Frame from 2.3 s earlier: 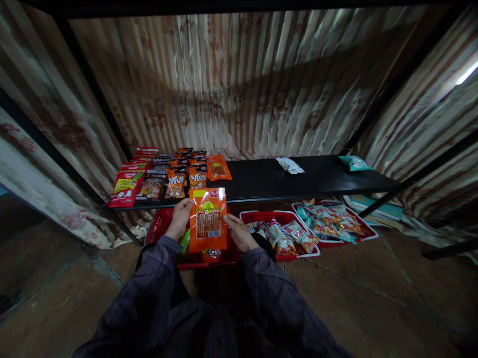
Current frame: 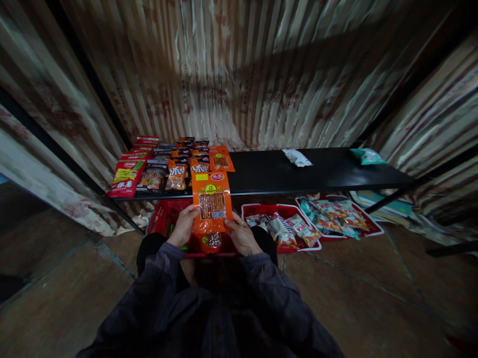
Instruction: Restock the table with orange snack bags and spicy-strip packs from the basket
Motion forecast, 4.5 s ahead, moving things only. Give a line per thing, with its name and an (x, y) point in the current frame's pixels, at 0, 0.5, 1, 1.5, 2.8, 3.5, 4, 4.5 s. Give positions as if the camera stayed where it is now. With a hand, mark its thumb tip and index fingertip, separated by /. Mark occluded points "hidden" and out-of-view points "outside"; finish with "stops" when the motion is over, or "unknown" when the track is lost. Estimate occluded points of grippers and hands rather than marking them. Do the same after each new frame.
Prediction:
orange spicy-strip pack: (212, 204) (215, 200) (208, 203) (212, 220) (210, 218) (212, 205) (213, 206) (215, 211)
left hand: (203, 209)/(204, 206) (216, 212)/(209, 199) (202, 203)/(208, 202) (200, 209)/(209, 211) (192, 202)/(205, 203) (203, 217)/(205, 202) (206, 226)/(207, 207) (208, 231)/(209, 211)
right hand: (224, 222)/(225, 212) (224, 221)/(225, 211) (218, 238)/(208, 221) (229, 204)/(231, 195) (230, 213)/(227, 214) (228, 225)/(226, 215) (230, 225)/(228, 216) (231, 221)/(228, 215)

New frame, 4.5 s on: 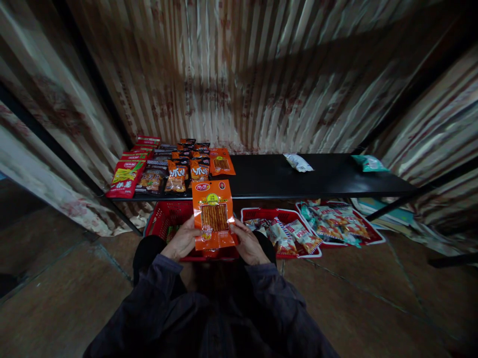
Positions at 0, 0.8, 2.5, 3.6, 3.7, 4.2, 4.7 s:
orange spicy-strip pack: (214, 215) (216, 216) (212, 219) (216, 232) (216, 230) (210, 217) (207, 214)
left hand: (206, 236)/(208, 215) (208, 227)/(208, 212) (198, 213)/(207, 214) (202, 217)/(212, 217) (203, 222)/(212, 221) (199, 223)/(201, 219) (198, 221)/(200, 217)
right hand: (230, 226)/(227, 220) (232, 223)/(230, 219) (211, 243)/(208, 224) (231, 209)/(231, 208) (231, 208)/(232, 207) (228, 219)/(225, 213) (225, 228)/(222, 215)

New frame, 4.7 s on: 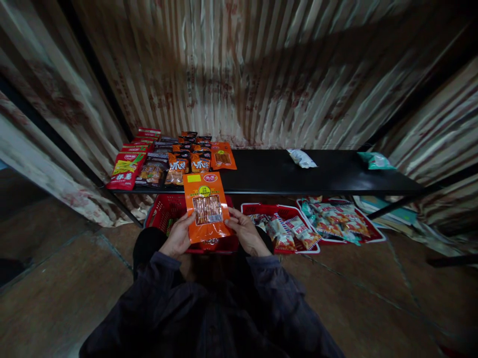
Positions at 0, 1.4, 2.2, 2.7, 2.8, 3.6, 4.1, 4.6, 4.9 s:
orange spicy-strip pack: (207, 207) (220, 202) (228, 210) (236, 197) (237, 193) (227, 154) (226, 156) stops
left hand: (197, 214)/(199, 210) (215, 219)/(218, 213) (218, 220)/(216, 219) (229, 205)/(227, 206) (231, 199)/(229, 201) (225, 167)/(225, 159) (224, 171)/(225, 162) stops
right hand: (224, 221)/(222, 208) (217, 228)/(216, 210) (236, 212)/(232, 213) (245, 208)/(242, 207) (246, 202)/(244, 201) (234, 159)/(233, 159) (231, 161)/(231, 161) (232, 164)/(236, 157) (231, 162)/(233, 155)

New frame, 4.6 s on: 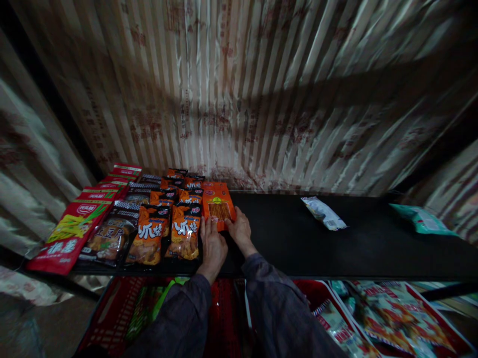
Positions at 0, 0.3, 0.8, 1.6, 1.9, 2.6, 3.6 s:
left hand: (217, 236)/(217, 219) (219, 236)/(218, 220) (217, 237)/(217, 224) (217, 235)/(217, 225) (217, 236)/(215, 223) (217, 226)/(212, 209) (217, 214)/(211, 208)
right hand: (228, 219)/(234, 208) (227, 218)/(229, 206) (210, 207)/(212, 199) (209, 210)/(212, 201) (209, 210)/(212, 201) (212, 210)/(213, 201) (224, 200)/(225, 194)

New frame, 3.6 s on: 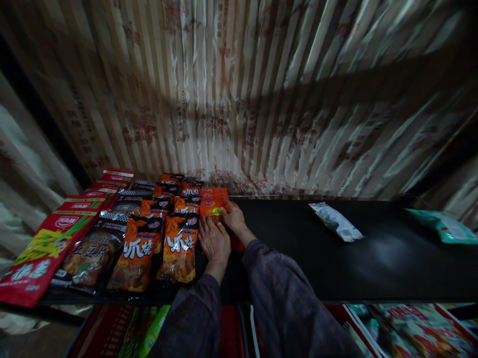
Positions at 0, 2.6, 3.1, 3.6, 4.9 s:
left hand: (216, 224)/(209, 217) (178, 169)/(184, 177) (225, 225)/(227, 212) (226, 238)/(222, 224) (225, 239)/(221, 225)

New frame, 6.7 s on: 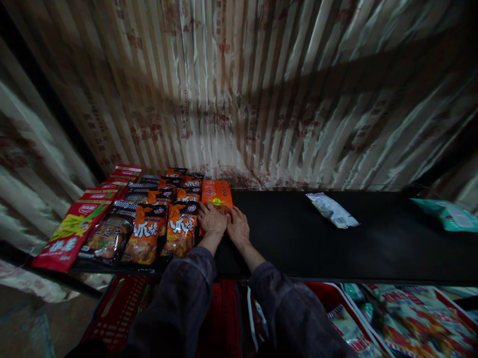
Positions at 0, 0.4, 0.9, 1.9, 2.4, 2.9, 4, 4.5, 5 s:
right hand: (229, 216)/(228, 209) (229, 216)/(228, 209) (230, 216)/(228, 209) (230, 214)/(229, 209) (232, 203)/(232, 202) (233, 204)/(231, 203) (230, 205)/(231, 203) (230, 205)/(231, 204) (228, 211)/(231, 203)

